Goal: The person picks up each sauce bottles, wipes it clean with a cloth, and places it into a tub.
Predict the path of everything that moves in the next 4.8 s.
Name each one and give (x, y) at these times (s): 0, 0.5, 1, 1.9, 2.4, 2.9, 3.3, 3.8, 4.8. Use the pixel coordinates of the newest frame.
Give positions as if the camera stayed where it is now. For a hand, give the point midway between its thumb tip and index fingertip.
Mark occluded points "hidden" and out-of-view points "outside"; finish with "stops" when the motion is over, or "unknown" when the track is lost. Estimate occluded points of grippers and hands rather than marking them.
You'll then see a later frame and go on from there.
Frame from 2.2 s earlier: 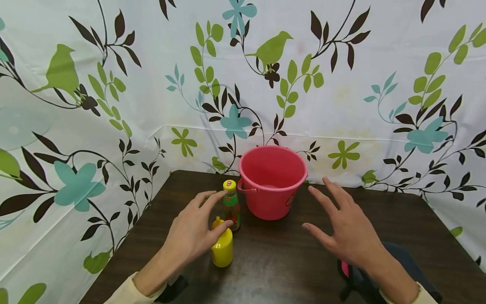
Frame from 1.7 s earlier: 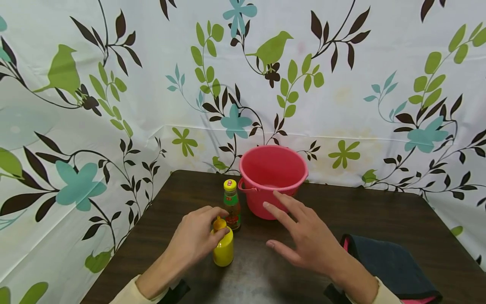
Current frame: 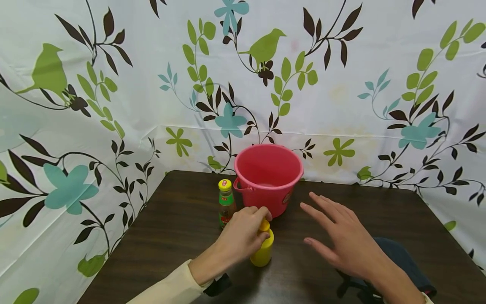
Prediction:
yellow squeeze bottle: (263, 248) (274, 244) (275, 244) (274, 240) stops
dark grey and pink cloth: (393, 262) (393, 262) (393, 262) (393, 262) (393, 262) (378, 254) (367, 249) (348, 231) (298, 229)
left hand: (261, 229) (273, 225) (271, 223) (269, 229) (270, 230) (272, 230) (278, 228) (274, 225) (269, 220)
right hand: (295, 224) (311, 225) (327, 226) (342, 254) (340, 250) unknown

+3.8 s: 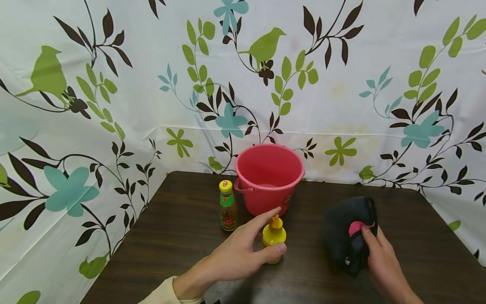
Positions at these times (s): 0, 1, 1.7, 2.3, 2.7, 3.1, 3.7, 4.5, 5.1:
dark grey and pink cloth: (350, 232) (301, 233) (295, 230) (287, 230) (289, 230) (294, 235) (295, 244) (294, 244) (297, 233)
left hand: (275, 226) (270, 221) (270, 218) (267, 218) (269, 218) (271, 219) (271, 219) (270, 222) (269, 223)
right hand: (354, 219) (295, 219) (282, 220) (272, 221) (272, 228) (275, 236) (282, 253) (275, 245) (279, 225)

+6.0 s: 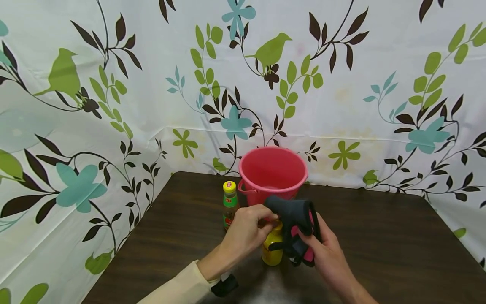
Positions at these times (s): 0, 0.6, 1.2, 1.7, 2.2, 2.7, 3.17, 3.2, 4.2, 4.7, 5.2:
dark grey and pink cloth: (295, 225) (294, 230) (289, 238) (292, 242) (292, 247) (293, 249) (294, 245) (294, 245) (300, 226) (304, 224) (302, 227)
right hand: (288, 219) (278, 223) (276, 237) (276, 242) (280, 253) (275, 252) (274, 243) (275, 243) (289, 222) (295, 218) (293, 223)

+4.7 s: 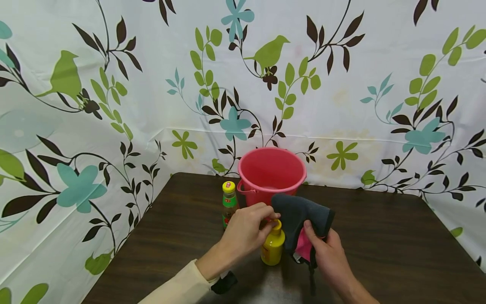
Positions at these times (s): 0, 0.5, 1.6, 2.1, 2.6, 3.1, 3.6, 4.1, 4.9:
dark grey and pink cloth: (302, 223) (301, 227) (293, 233) (293, 234) (292, 238) (292, 244) (290, 247) (293, 242) (301, 226)
right hand: (294, 217) (291, 222) (276, 230) (274, 231) (276, 235) (277, 246) (279, 252) (278, 233) (295, 212)

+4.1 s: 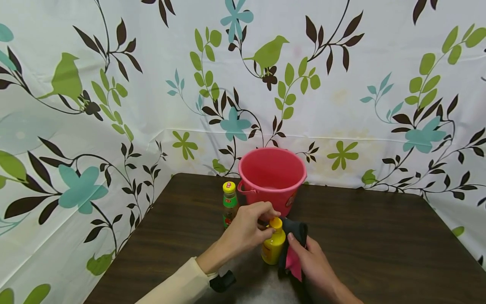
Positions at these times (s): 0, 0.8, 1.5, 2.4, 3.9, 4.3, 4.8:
dark grey and pink cloth: (293, 242) (301, 226) (304, 225) (298, 230) (293, 241) (293, 244) (292, 250)
right hand: (279, 233) (295, 212) (301, 215) (286, 215) (278, 238) (281, 245) (280, 251)

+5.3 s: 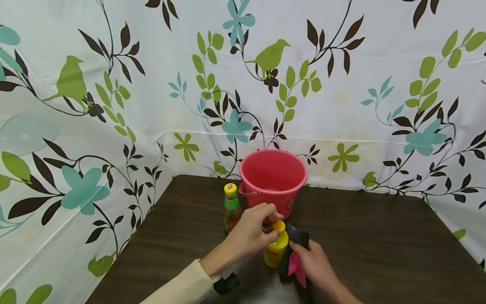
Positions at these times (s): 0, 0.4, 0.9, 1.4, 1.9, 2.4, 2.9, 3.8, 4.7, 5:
dark grey and pink cloth: (295, 249) (299, 238) (305, 231) (309, 231) (307, 233) (298, 237) (290, 240) (292, 244) stops
right hand: (281, 239) (289, 223) (299, 211) (307, 213) (304, 214) (284, 223) (279, 229) (278, 231) (280, 243) (279, 227)

